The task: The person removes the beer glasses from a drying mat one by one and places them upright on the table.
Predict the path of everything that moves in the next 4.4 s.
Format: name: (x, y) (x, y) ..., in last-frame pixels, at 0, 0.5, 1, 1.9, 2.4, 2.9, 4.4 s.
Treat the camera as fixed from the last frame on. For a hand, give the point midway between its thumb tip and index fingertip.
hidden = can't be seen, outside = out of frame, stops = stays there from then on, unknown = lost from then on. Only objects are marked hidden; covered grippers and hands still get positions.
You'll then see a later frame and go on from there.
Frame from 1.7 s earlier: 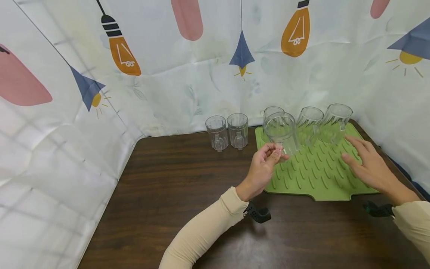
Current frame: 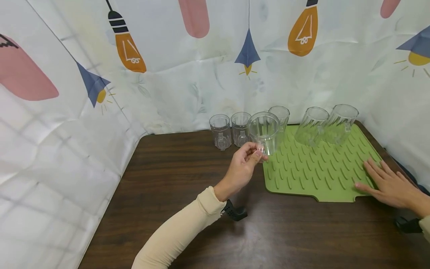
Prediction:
clear glass beer mug: (264, 132) (256, 131) (245, 129) (215, 126) (199, 124) (189, 122) (194, 129)
left hand: (258, 152) (250, 150) (238, 149) (208, 142) (192, 136) (182, 132) (188, 135)

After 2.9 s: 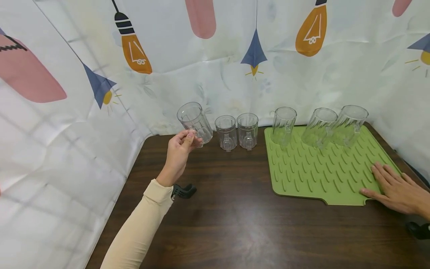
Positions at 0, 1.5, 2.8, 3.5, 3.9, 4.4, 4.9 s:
clear glass beer mug: (196, 123) (200, 130) (204, 134) stops
left hand: (188, 133) (193, 136) (197, 142) (197, 142) (191, 140) (183, 127) (198, 120)

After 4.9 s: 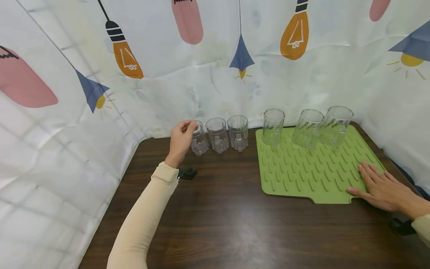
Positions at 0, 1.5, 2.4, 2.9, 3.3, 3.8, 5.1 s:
left hand: (188, 122) (262, 129) (269, 134) (270, 136) (274, 137) (275, 138) (270, 137)

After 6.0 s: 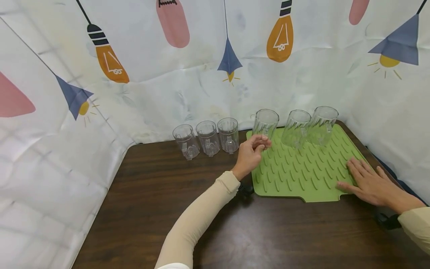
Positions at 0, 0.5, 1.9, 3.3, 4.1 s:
clear glass beer mug: (264, 126) (266, 126) (272, 131) (273, 140) (275, 140)
left hand: (261, 142) (259, 144) (263, 152) (271, 160) (272, 160)
right hand: (340, 172) (345, 155) (306, 133) (284, 139) (286, 139)

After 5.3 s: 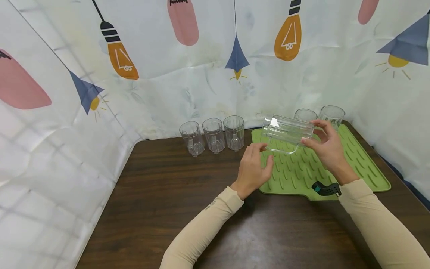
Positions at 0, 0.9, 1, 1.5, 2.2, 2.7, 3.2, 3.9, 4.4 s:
clear glass beer mug: (289, 132) (285, 131) (285, 131) (284, 132) (285, 131) (285, 130) (283, 130) (275, 131) (268, 135)
left hand: (264, 151) (259, 145) (257, 144) (256, 144) (261, 141) (263, 142) (264, 143) (262, 144) (257, 149)
right hand: (302, 131) (299, 132) (298, 132) (297, 133) (298, 133) (299, 131) (303, 127) (321, 132) (333, 146)

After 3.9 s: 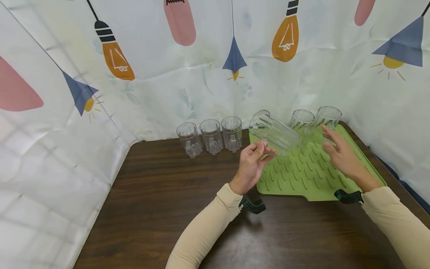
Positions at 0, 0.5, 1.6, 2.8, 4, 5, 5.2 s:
clear glass beer mug: (274, 132) (267, 136) (240, 146) (203, 156) (181, 162) (168, 153) (167, 152)
left hand: (260, 145) (255, 150) (232, 162) (195, 171) (172, 178) (159, 165) (159, 162)
right hand: (319, 133) (330, 146) (334, 165) (342, 173) stops

